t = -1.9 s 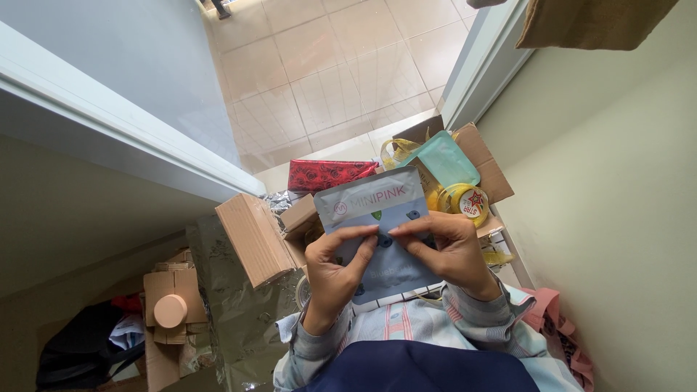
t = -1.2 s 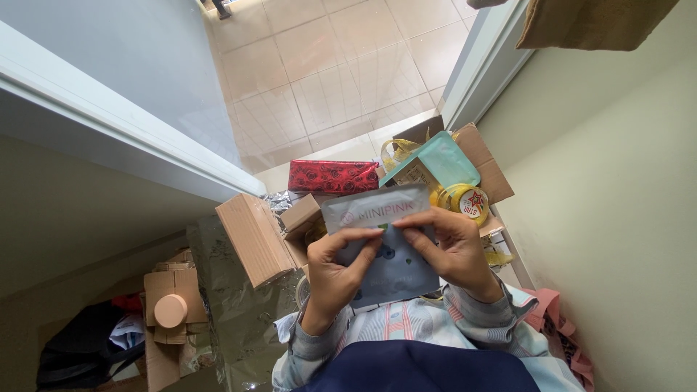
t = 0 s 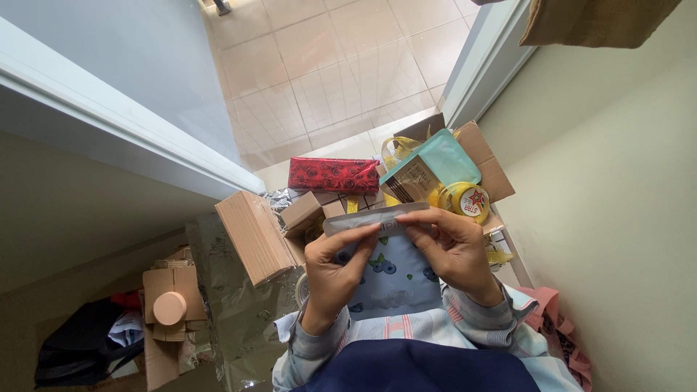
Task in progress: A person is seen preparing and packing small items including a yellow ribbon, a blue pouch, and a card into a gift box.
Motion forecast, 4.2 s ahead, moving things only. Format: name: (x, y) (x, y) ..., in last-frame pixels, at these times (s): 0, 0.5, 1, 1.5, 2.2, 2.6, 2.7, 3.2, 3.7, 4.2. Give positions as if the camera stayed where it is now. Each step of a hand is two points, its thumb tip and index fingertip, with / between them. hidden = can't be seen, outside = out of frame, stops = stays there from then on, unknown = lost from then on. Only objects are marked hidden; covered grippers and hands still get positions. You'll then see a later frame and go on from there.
blue blueberry-print pouch: (387, 261) (388, 266) (387, 264) (386, 263) (382, 235) (381, 242) (384, 248) (385, 253) (388, 249) (388, 243)
left hand: (379, 236)/(382, 227) (375, 237)/(378, 221) (370, 234)/(373, 215) (375, 235)/(375, 218) (395, 241)/(383, 202) (363, 239)/(369, 219) (357, 240)/(362, 223) (358, 238)/(361, 223) (371, 242)/(368, 241) (370, 243)/(337, 204)
right hand: (408, 229)/(402, 219) (407, 226)/(400, 215) (411, 221)/(400, 211) (408, 224)/(398, 217) (410, 239)/(394, 207) (393, 236)/(389, 212) (396, 229)/(397, 207) (406, 240)/(402, 225) (401, 239)/(400, 221) (397, 240)/(397, 221)

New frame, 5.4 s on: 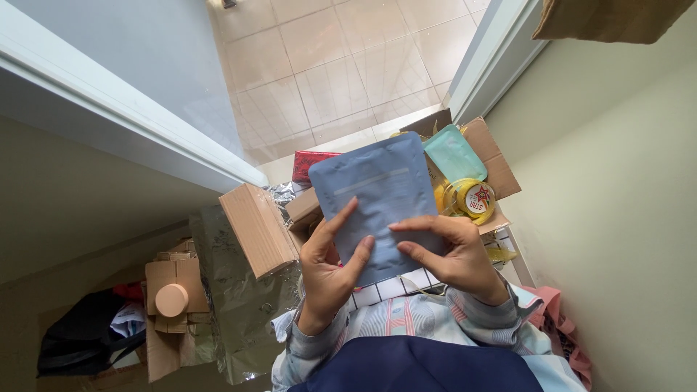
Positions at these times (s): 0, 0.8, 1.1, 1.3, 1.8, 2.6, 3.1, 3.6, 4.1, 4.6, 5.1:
blue blueberry-print pouch: (380, 210) (374, 192) (371, 188) (370, 202) (382, 205) (386, 190) (392, 246) (391, 259) (398, 273) (397, 267) (393, 264)
left hand: (374, 240)/(359, 202) (370, 243)/(372, 216) (371, 245)/(370, 219) (357, 246)/(353, 216) (358, 241)/(349, 225) (350, 239)/(344, 220) (364, 249)/(364, 231) (361, 244)/(355, 216) (367, 253)/(353, 234) (365, 265)/(374, 253) (365, 243)/(368, 227)
right hand: (400, 245)/(396, 230) (406, 231)/(399, 217) (405, 237)/(400, 222) (414, 239)/(406, 230) (418, 228)/(419, 206) (426, 220)/(434, 196) (421, 233)/(408, 224) (411, 231)/(416, 198) (415, 236)/(419, 227) (423, 243)/(423, 245) (428, 234)/(404, 227)

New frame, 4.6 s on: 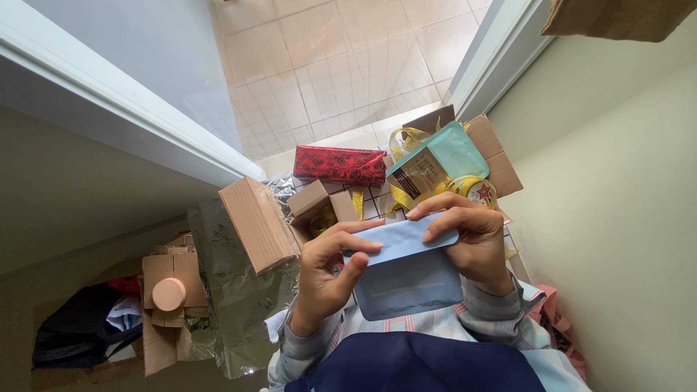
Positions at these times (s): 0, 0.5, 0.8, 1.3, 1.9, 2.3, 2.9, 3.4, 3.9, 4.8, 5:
blue blueberry-print pouch: (402, 266) (398, 262) (400, 264) (397, 261) (402, 258) (404, 256) (399, 257) (398, 254) stops
left hand: (370, 263)/(379, 251) (369, 240)/(373, 224) (376, 249)/(361, 209) (374, 241)/(359, 206) (360, 238)/(355, 206) (375, 245)/(384, 232) (367, 236)/(379, 229) (375, 241)/(379, 231) (371, 236)/(376, 225) (361, 241)/(371, 231) (336, 248)/(370, 232)
right hand: (427, 242)/(428, 243) (434, 233)/(410, 225) (421, 233)/(417, 219) (425, 228)/(419, 200) (425, 221)/(430, 196) (425, 222)/(424, 225) (419, 230)/(414, 220) (422, 229)/(419, 228) (423, 225)/(425, 193) (424, 234)/(426, 238) (426, 235)/(425, 241)

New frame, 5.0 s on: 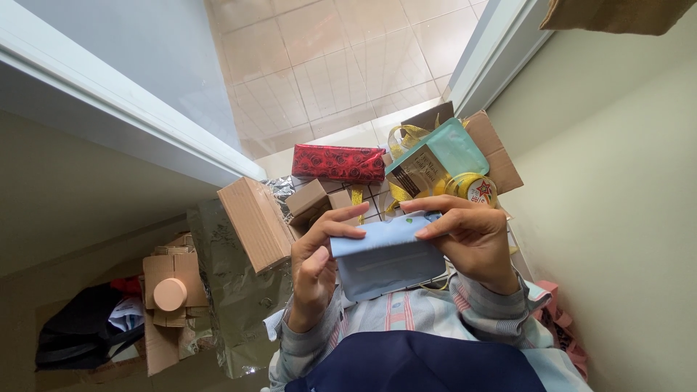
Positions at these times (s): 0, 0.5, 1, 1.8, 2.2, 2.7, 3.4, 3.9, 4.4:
blue blueberry-print pouch: (389, 255) (390, 244) (388, 243) (384, 245) (383, 236) (387, 238) (380, 232) (386, 237) (381, 223)
left hand: (331, 250)/(365, 233) (365, 241)/(365, 222) (367, 247)/(363, 203) (357, 250)/(365, 240) (372, 249)/(374, 233) (376, 257)/(379, 227) (378, 245)/(378, 227) (389, 250)/(383, 229) (379, 243)/(378, 216)
right hand: (423, 234)/(421, 241) (422, 236)/(413, 218) (418, 234)/(414, 187) (413, 241)/(410, 233) (421, 241)/(410, 232) (413, 238)/(407, 191) (400, 236)/(395, 200) (401, 232)/(399, 223) (391, 231)/(382, 211)

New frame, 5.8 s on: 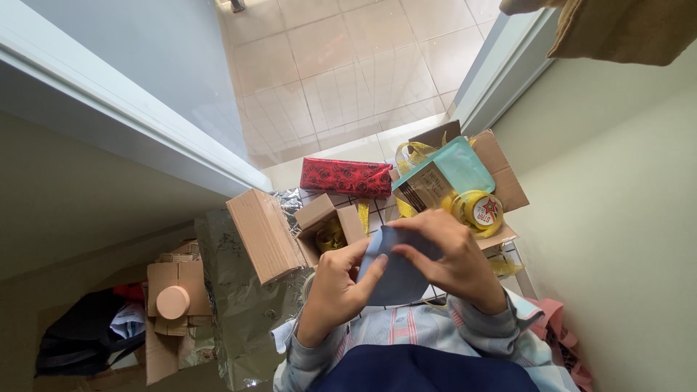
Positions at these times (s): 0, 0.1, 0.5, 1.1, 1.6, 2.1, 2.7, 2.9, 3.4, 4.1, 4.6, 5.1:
blue blueberry-print pouch: (394, 267) (398, 263) (392, 243) (383, 234) (361, 237) (363, 247) (367, 256) (368, 272) (359, 253) (357, 264) (353, 262) (347, 265)
left hand: (380, 262)/(389, 247) (373, 261)/(384, 246) (372, 251)/(370, 242) (372, 242)/(365, 234) (356, 254)/(363, 239) (356, 251)/(360, 250) (349, 259)/(353, 251) (347, 269)/(349, 259) (323, 257)/(329, 253) (314, 266)/(312, 254) (315, 266)/(315, 259) (301, 267)/(307, 260)
right hand: (397, 248)/(396, 221) (402, 243)/(403, 230) (414, 223)/(420, 208) (390, 234)/(403, 220) (372, 273)/(372, 237) (374, 266)/(382, 227) (383, 273)/(381, 246) (383, 283)/(376, 260) (396, 250)/(397, 229) (394, 247)/(400, 245) (386, 234)/(392, 239) (381, 225)/(385, 237)

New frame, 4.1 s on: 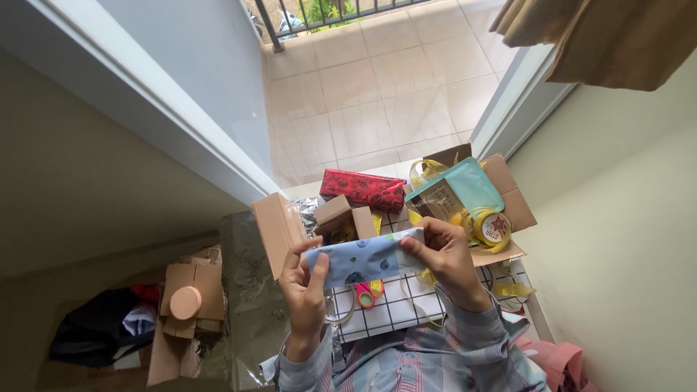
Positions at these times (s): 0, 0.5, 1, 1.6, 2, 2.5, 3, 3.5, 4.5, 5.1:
blue blueberry-print pouch: (365, 259) (362, 256) (355, 259) (356, 263) (350, 250) (342, 220) (354, 210) (354, 205) (354, 200) (347, 196)
left hand: (324, 258)/(323, 247) (325, 256)/(325, 251) (311, 256)/(318, 251) (309, 258)/(315, 253) (297, 244)/(307, 246) (290, 216)/(301, 216) (342, 218)/(340, 208) (350, 199)/(350, 199) (337, 187)/(337, 181) (325, 187)/(329, 176)
right hand: (402, 244)/(408, 243) (395, 231)/(400, 237) (391, 221)/(394, 235) (399, 220)/(396, 232) (385, 210)/(387, 224) (372, 186)/(369, 193) (365, 176)/(368, 184) (353, 182)/(356, 179) (364, 184)/(358, 169) (359, 190)/(349, 181)

